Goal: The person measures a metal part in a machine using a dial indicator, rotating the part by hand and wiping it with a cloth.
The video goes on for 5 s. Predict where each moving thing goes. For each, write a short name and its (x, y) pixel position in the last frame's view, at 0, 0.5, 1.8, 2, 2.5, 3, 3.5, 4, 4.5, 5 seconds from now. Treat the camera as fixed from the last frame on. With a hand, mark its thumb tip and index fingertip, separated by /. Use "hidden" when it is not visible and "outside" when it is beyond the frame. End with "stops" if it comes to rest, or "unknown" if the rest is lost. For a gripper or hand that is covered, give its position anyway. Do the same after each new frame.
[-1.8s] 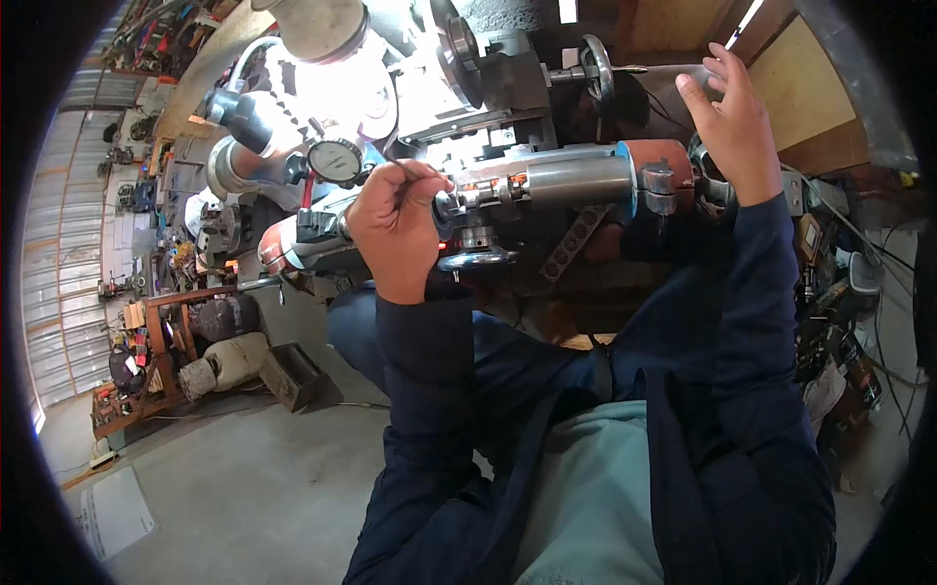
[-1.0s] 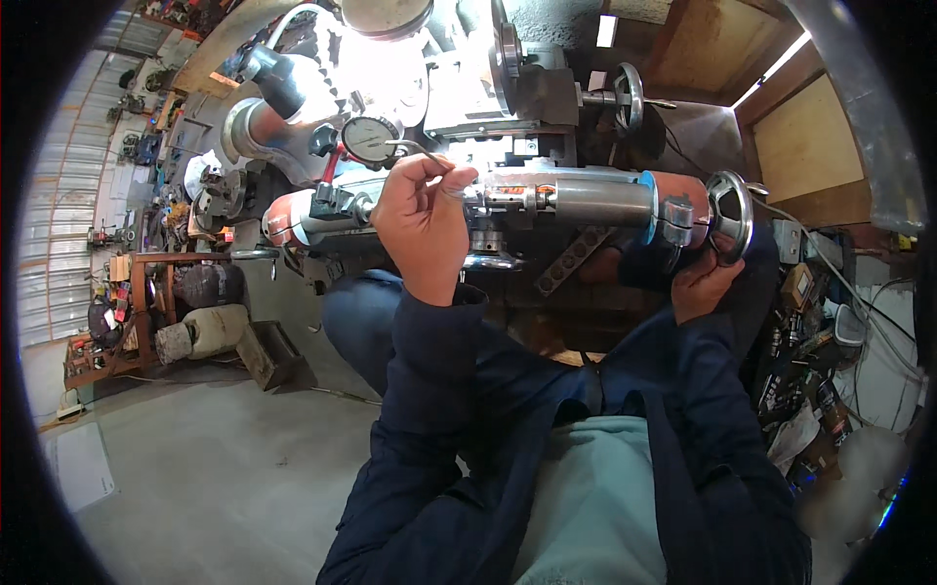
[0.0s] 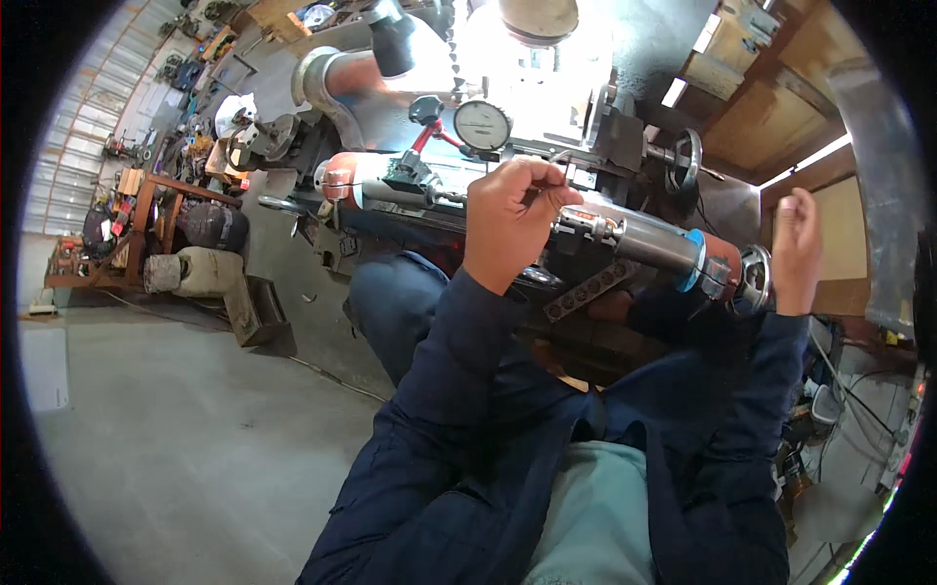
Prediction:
metal hex key: (558, 161) (463, 162) (471, 173) (474, 169) (475, 163) (416, 161) (448, 158) (466, 153) (463, 150) (480, 167)
left hand: (554, 189)/(560, 180) (505, 168)/(497, 165) (486, 182)/(484, 172) (484, 174)/(479, 171) (484, 176)/(482, 170) (441, 159)/(429, 164) (472, 166)/(459, 164) (481, 169)/(483, 168) (479, 170)/(475, 165) (459, 161)/(470, 143)
right hand: (787, 205)/(794, 195) (751, 218)/(775, 205) (763, 268)/(773, 244) (762, 268)/(772, 245) (762, 243)/(784, 227) (757, 290)/(765, 278) (723, 312)/(730, 292) (725, 303)/(731, 285) (724, 305)/(728, 291) (723, 304)/(727, 293)

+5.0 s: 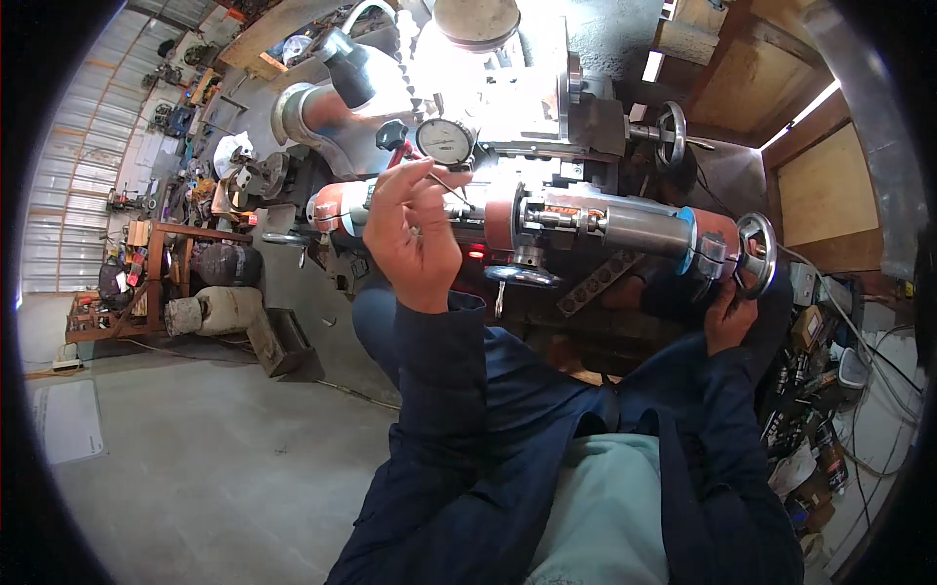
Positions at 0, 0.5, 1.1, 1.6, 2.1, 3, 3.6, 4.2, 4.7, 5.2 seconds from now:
metal hex key: (444, 186) (431, 177) (418, 183) (422, 189) (420, 190) (387, 193) (367, 194) hidden hidden (453, 166)
left hand: (421, 184)/(430, 164) (407, 172)/(420, 158) (426, 176)/(421, 174) (390, 180)/(427, 184) (376, 165)/(428, 195) (338, 210)/(366, 205) (328, 201)/(351, 182) (374, 179)/(391, 177) (400, 168)/(408, 178) (435, 178)/(441, 168)
right hand: (729, 279)/(733, 267) (731, 278)/(734, 263) (727, 280)/(730, 263) (726, 276)/(737, 253) (726, 277)/(734, 258) (728, 279)/(735, 256) (768, 234)/(768, 214) (766, 226)/(761, 209) stops

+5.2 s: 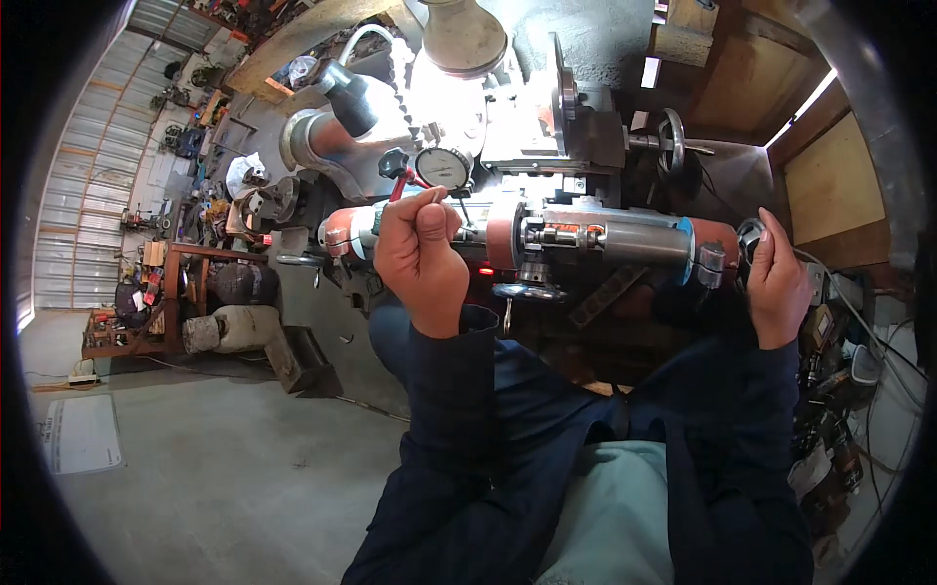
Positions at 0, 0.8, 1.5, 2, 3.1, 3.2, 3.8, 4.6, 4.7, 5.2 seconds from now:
metal hex key: (451, 193) (390, 233) (382, 240) (396, 230) (392, 236) (396, 235) (401, 237) hidden hidden hidden
left hand: (434, 206)/(440, 195) (314, 248)/(345, 247) (325, 243)/(344, 232) (333, 238)/(354, 233) (331, 238)/(353, 232) (331, 239)/(353, 235) (334, 238)/(358, 228) (372, 208)/(391, 210) (376, 206)/(396, 211) (402, 196)/(417, 213)
right hand: (767, 233)/(764, 211) (790, 263)/(784, 261) (762, 287)/(756, 281) (791, 243)/(780, 244) (792, 254)/(781, 263) (792, 236)/(779, 245) (757, 239)/(749, 237) (769, 261)/(760, 247) stops

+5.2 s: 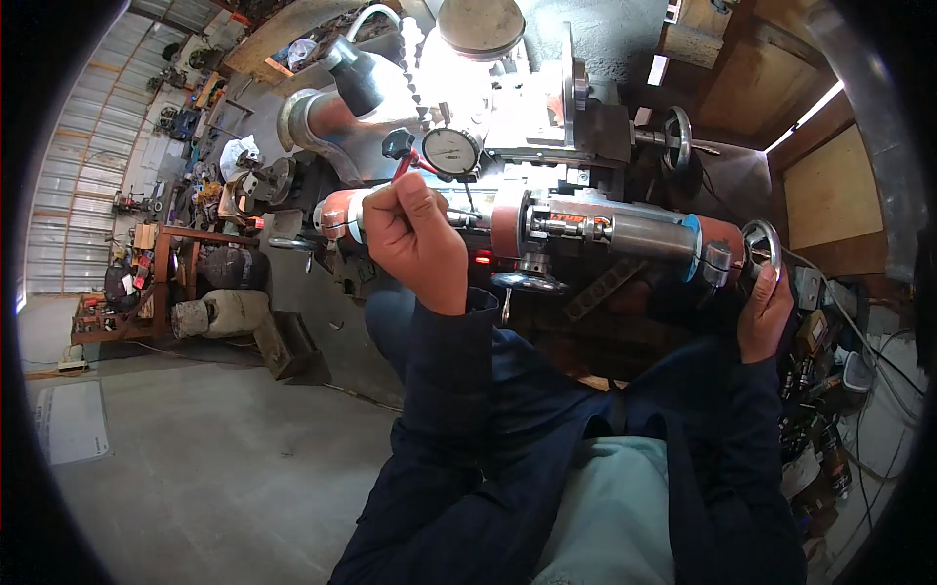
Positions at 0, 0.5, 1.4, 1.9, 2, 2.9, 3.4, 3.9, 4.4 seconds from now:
left hand: (409, 177)/(422, 195) (449, 178)/(454, 173) (316, 229)/(332, 215) (328, 218)/(340, 211) (335, 214)/(344, 209) (341, 210)/(352, 207) (340, 211)/(350, 207) (355, 203)/(354, 204) (461, 200)/(449, 189)
right hand: (771, 266)/(763, 249) (769, 267)/(760, 258) (759, 286)/(759, 269) (791, 261)/(785, 260) (790, 244)/(782, 243) (794, 258)/(783, 258) (761, 258)/(752, 255) (780, 231)/(771, 233) (788, 278)/(781, 275)

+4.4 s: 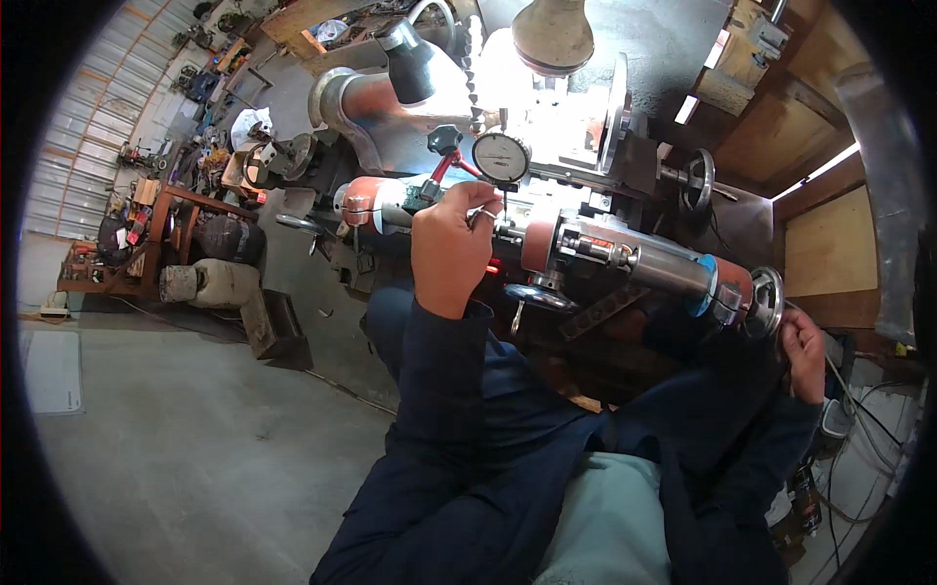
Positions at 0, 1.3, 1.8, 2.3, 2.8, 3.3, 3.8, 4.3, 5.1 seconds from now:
metal hex key: (482, 211) (483, 213) (359, 200) (361, 194) (371, 212) (432, 186) (437, 185) (556, 244) (579, 222)
left hand: (498, 206)/(487, 194) (492, 201)/(480, 194) (364, 198)/(369, 187) (355, 196)/(373, 196) (383, 187)/(387, 185) (430, 194)/(450, 196) (439, 196)/(464, 196) (512, 237)/(527, 222) (558, 226)/(561, 216)
right hand: (786, 324)/(779, 320) (788, 313)/(781, 316) (759, 316)/(752, 316) (791, 305)/(781, 310) (761, 297)/(756, 294) (771, 323)/(761, 310) (742, 338)/(745, 316) (774, 308)/(763, 321) (769, 311)/(759, 324)

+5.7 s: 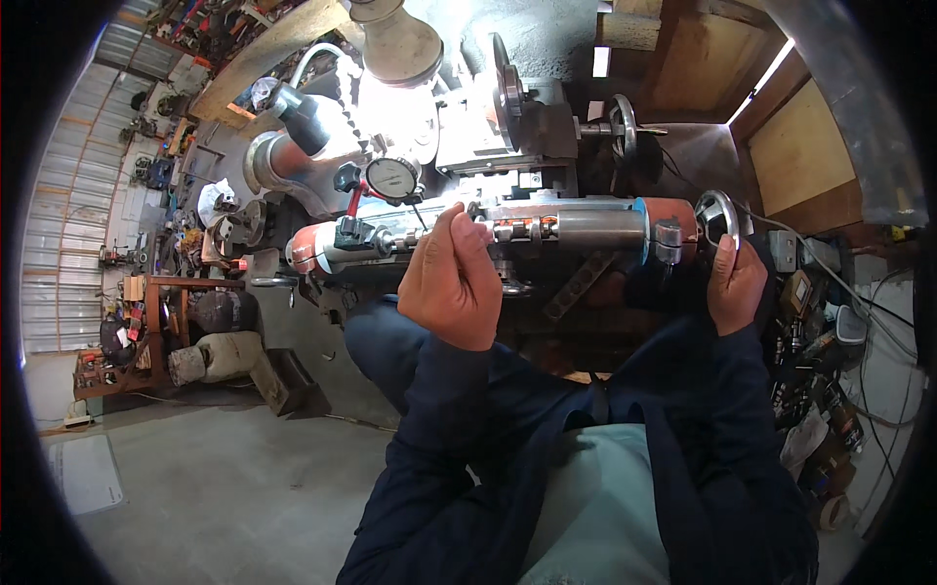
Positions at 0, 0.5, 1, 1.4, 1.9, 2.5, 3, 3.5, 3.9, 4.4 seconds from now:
metal hex key: (473, 212) (465, 246) (378, 294) (388, 251) (393, 227) hidden hidden (463, 217) (389, 264) (398, 255)
left hand: (459, 220)/(466, 207) (485, 246)/(490, 245) (374, 300)/(385, 262) (334, 289)/(339, 260) (379, 240)/(392, 227) (420, 213)/(434, 210) (458, 213)/(461, 198) (450, 230)/(462, 221) (323, 311)/(360, 293) (338, 295)/(366, 284)
right hand: (727, 236)/(724, 252) (726, 239)/(725, 254) (733, 268)/(730, 256) (752, 231)/(748, 227) (726, 195)/(718, 179) (724, 211)/(719, 184) (722, 212)/(719, 186) (752, 206)/(744, 194) (728, 207)/(722, 202) (747, 256)/(739, 257)

